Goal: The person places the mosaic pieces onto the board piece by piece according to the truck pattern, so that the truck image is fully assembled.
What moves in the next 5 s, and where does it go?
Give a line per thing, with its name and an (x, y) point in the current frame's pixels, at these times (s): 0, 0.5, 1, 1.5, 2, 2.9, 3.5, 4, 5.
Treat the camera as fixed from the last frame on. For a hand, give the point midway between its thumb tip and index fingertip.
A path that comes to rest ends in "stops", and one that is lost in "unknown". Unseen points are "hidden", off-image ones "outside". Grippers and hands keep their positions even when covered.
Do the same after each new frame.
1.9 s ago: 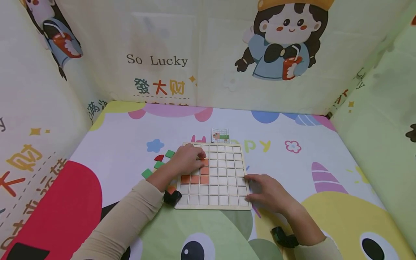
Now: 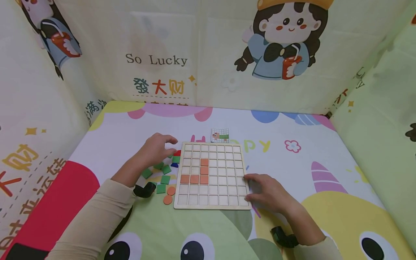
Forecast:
red quarter-circle tile: (177, 153) (177, 153) (178, 153) (177, 158) (176, 159) (176, 156) (178, 154) (178, 153) (194, 161)
left hand: (175, 147) (177, 151) (179, 153) (177, 159) (175, 159) (175, 158) (178, 157) (178, 155) (196, 162)

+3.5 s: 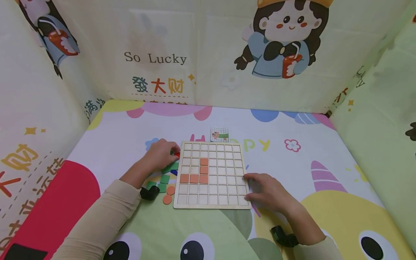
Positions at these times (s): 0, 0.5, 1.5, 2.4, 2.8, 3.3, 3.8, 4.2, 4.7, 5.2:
red quarter-circle tile: (177, 154) (177, 152) (194, 160) stops
left hand: (177, 156) (177, 154) (195, 161) (197, 162) (197, 163) (197, 162) (193, 159) (183, 156) (168, 156) (158, 157)

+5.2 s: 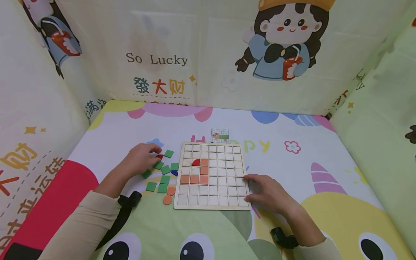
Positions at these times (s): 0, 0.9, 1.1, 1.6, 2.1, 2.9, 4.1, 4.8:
red quarter-circle tile: (159, 157) (160, 157) (160, 157) (160, 156) (159, 156) (167, 156) (185, 167) (186, 169)
left hand: (159, 158) (157, 158) (159, 157) (158, 158) (157, 157) (166, 158) (185, 169) (187, 171)

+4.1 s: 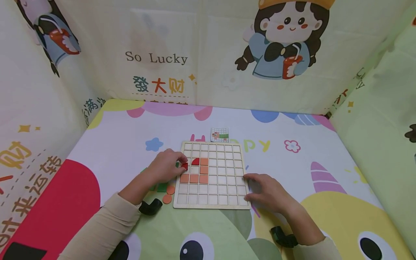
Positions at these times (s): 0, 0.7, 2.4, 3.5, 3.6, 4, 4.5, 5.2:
left hand: (185, 168) (187, 170) (176, 169) (173, 173) (172, 173) (175, 173) (175, 174) (174, 171)

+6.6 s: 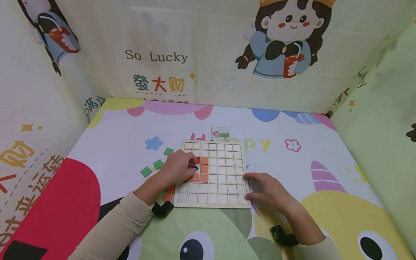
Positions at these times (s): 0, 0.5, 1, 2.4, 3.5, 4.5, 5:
left hand: (195, 169) (196, 170) (196, 170) (194, 171) (184, 174) (184, 173) (172, 167)

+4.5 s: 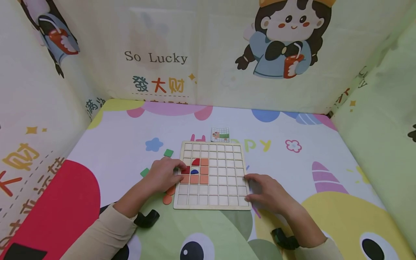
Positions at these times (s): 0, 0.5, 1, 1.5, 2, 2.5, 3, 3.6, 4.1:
green square tile: (158, 166) (158, 166) (158, 166) (158, 166) (158, 165) (160, 161) (177, 167) (196, 174) (207, 178)
left hand: (184, 175) (172, 168) (158, 166) (156, 166) (155, 167) (157, 163) (175, 169) (195, 176) (206, 181)

